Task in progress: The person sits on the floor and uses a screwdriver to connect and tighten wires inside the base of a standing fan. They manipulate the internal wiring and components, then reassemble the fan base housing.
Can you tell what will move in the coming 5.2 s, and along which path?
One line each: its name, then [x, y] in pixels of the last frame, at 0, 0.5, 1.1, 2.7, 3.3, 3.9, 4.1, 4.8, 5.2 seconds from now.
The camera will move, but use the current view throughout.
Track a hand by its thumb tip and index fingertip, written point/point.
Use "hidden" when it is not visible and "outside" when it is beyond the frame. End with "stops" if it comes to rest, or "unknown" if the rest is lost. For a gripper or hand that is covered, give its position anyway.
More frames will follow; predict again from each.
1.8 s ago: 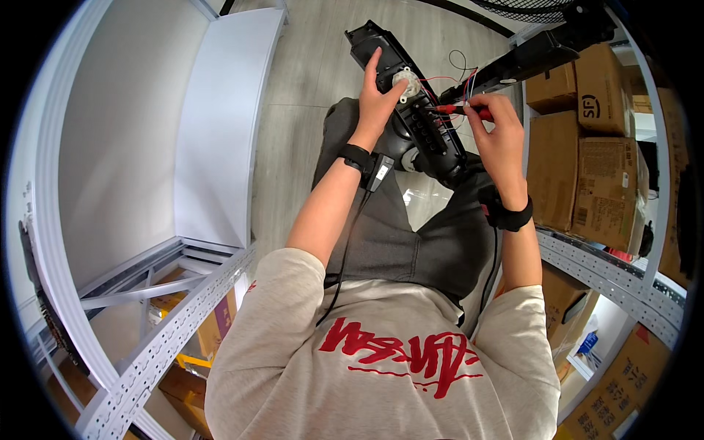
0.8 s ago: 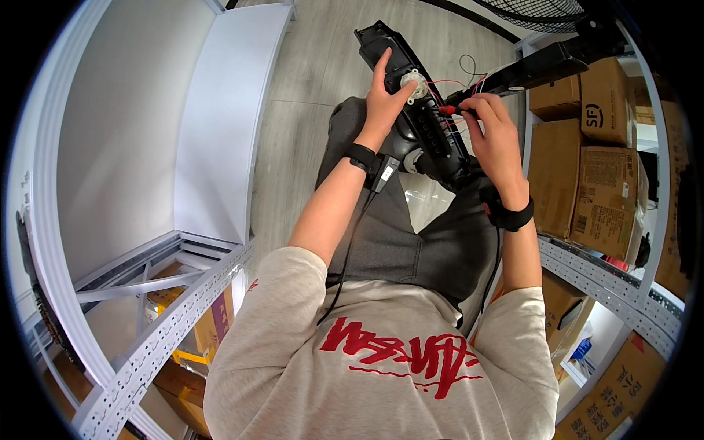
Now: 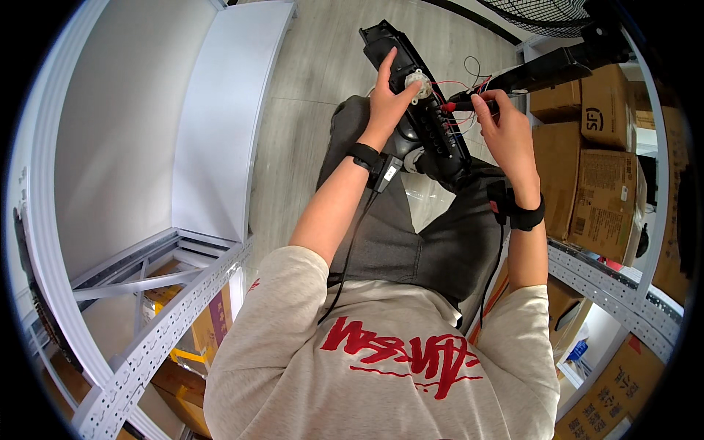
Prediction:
red and black screwdriver: [463, 106] [461, 109] [462, 108] [464, 110] [465, 106] [465, 108] [463, 108] [473, 103] [458, 78]
left hand: [420, 85]/[395, 49] [420, 85]/[395, 49] [421, 85]/[396, 49] [420, 84]/[395, 48] [421, 84]/[395, 48] [420, 84]/[394, 48] [422, 84]/[396, 47] [421, 84]/[398, 49] [409, 74]/[409, 60]
right hand: [474, 96]/[485, 108] [471, 107]/[487, 109] [473, 106]/[490, 108] [476, 100]/[497, 109] [478, 104]/[498, 111] [479, 108]/[487, 104] [472, 108]/[475, 96] [486, 107]/[487, 97] [473, 84]/[475, 73]

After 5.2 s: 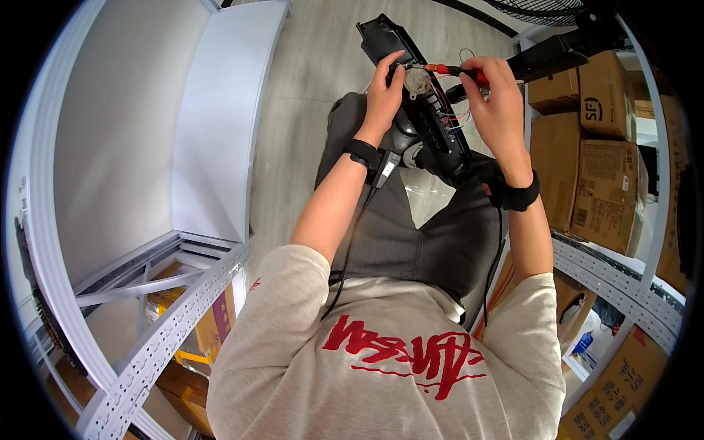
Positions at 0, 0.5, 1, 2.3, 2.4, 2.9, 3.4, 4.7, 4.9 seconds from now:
red and black screwdriver: [451, 70] [450, 70] [480, 66] [489, 128] [490, 133] [490, 135] [489, 135] [481, 141] [479, 143]
left hand: [403, 68]/[402, 54] [403, 69]/[403, 65] [394, 64]/[395, 60] [399, 63]/[368, 39] [399, 64]/[363, 39] unknown
right hand: [467, 76]/[469, 65] [466, 75]/[467, 63] [497, 72]/[501, 62] [505, 127]/[510, 120] [504, 132]/[509, 126] [502, 135]/[507, 129] [502, 135]/[506, 130] [491, 135]/[512, 152] [484, 140]/[503, 159]

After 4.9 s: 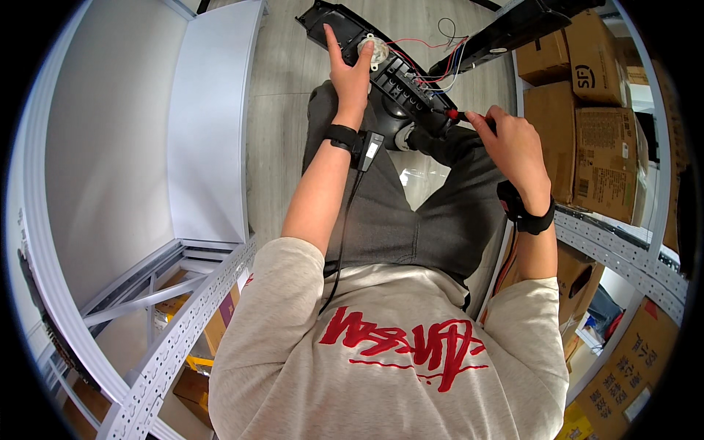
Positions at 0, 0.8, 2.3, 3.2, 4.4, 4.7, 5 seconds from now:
red and black screwdriver: [465, 117] [468, 113] [467, 111] [469, 110] [474, 110] [472, 74] [424, 41]
right hand: [470, 113]/[493, 131] [476, 114]/[497, 121] [475, 111]/[489, 107] [475, 109]/[480, 103] [488, 106]/[487, 95] [490, 78]/[495, 69] [437, 42]/[441, 32]

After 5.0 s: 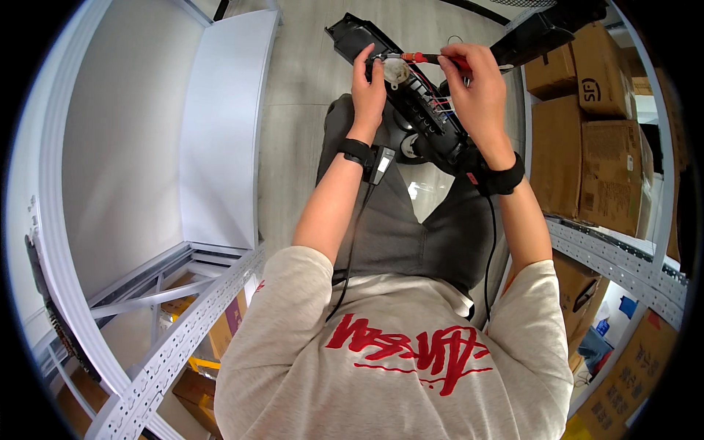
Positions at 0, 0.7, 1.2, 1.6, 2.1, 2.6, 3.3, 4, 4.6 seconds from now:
red and black screwdriver: [432, 58] [440, 56] [463, 78] [465, 87] [459, 89] [447, 93] stops
black fan control panel housing with switches and timer: [405, 93] [401, 90] [394, 91] [396, 90] [402, 90] [400, 90] [392, 90] stops
left hand: [378, 60]/[372, 45] [369, 59]/[374, 55] [353, 60]/[343, 45] [357, 65]/[343, 42] [374, 61]/[351, 42] [386, 67]/[350, 41] [383, 69]/[336, 48] [381, 67]/[377, 58] [380, 67]/[377, 57]
right hand: [444, 59]/[448, 50] [454, 55]/[458, 47] [481, 77]/[484, 71] [481, 86]/[484, 81] [474, 90]/[476, 84] [463, 96]/[464, 91] [462, 104]/[462, 96] stops

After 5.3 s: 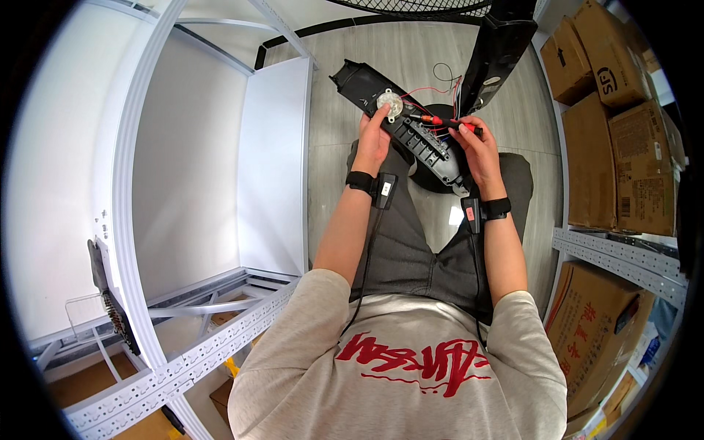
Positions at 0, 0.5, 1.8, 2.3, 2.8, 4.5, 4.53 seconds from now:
right hand: [463, 126]/[461, 119] [463, 127]/[461, 120] [468, 124]/[464, 117] [479, 122]/[473, 114] [450, 121]/[449, 112] [450, 127]/[451, 116] [449, 128]/[450, 116]

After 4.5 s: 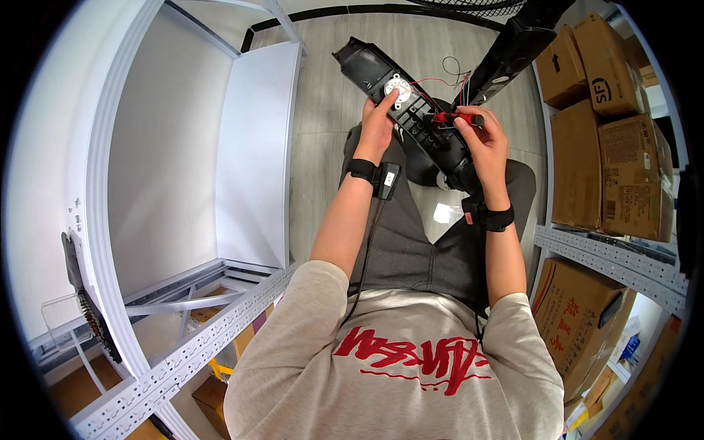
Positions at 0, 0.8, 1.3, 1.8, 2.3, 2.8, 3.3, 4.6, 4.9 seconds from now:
red and black screwdriver: [453, 119] [466, 121] [477, 122] [466, 125] [456, 122] [456, 132] [455, 134] [441, 131] [467, 119]
right hand: [459, 121]/[459, 109] [473, 122]/[475, 112] [493, 122]/[493, 114] [489, 125]/[483, 124] [480, 126]/[473, 124] [474, 130]/[471, 127] [472, 132]/[471, 128] [435, 131]/[440, 121] [479, 116]/[473, 111]

